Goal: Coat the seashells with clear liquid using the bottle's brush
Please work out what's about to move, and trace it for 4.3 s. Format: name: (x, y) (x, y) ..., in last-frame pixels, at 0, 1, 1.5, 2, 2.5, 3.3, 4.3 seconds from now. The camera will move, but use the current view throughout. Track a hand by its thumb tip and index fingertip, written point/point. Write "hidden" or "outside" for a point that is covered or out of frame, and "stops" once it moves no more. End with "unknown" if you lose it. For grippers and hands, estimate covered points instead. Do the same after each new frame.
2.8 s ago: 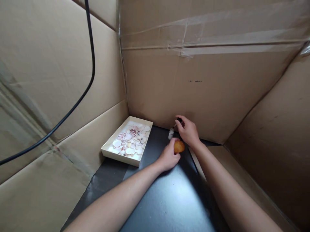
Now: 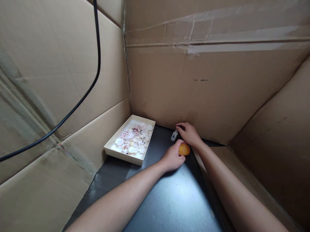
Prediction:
orange seashell: (184, 150) (184, 150) (184, 150) (184, 149) (177, 141) (177, 142) (178, 144)
black bottle cap with brush: (179, 128) (178, 127) (179, 126) (179, 124) (187, 122) (193, 143) (194, 142)
left hand: (182, 157)/(187, 145) (183, 158)/(187, 147) (182, 157)/(187, 147) (182, 157)/(187, 146) (179, 149)/(176, 136) stops
right hand: (177, 127)/(175, 126) (176, 129)/(173, 125) (178, 127)/(176, 124) (177, 126)/(176, 123) (186, 122)/(185, 120) (192, 142)/(193, 142) (191, 144)/(192, 141)

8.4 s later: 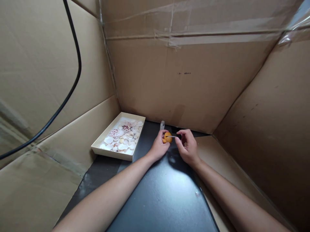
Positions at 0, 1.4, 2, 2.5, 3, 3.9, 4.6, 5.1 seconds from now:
orange seashell: (168, 137) (165, 137) (167, 138) (168, 139) (164, 142) (164, 141) stops
left hand: (169, 143)/(168, 133) (167, 143)/(166, 132) (171, 143)/(167, 133) (173, 145)/(168, 135) (162, 132)/(168, 138) stops
right hand: (176, 138)/(176, 135) (176, 137)/(173, 135) (180, 135)/(177, 136) (178, 137)/(177, 136) (176, 139)/(175, 137) (176, 139)/(175, 141) (175, 139)/(175, 141) (175, 140)/(176, 136)

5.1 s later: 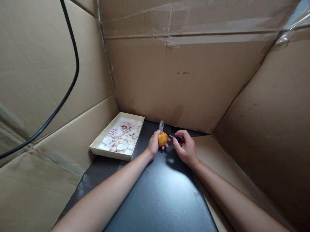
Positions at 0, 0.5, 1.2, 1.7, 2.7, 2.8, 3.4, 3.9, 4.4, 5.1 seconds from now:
left hand: (160, 131)/(165, 135) (159, 131)/(166, 133) (159, 130)/(164, 133) (160, 131)/(164, 133) (160, 133)/(163, 133) (161, 133)/(163, 133) (163, 137)/(163, 135) stops
right hand: (174, 139)/(175, 136) (174, 140)/(175, 135) (172, 138)/(172, 137) (174, 137)/(174, 131) (174, 139)/(172, 134) (173, 140)/(172, 134) stops

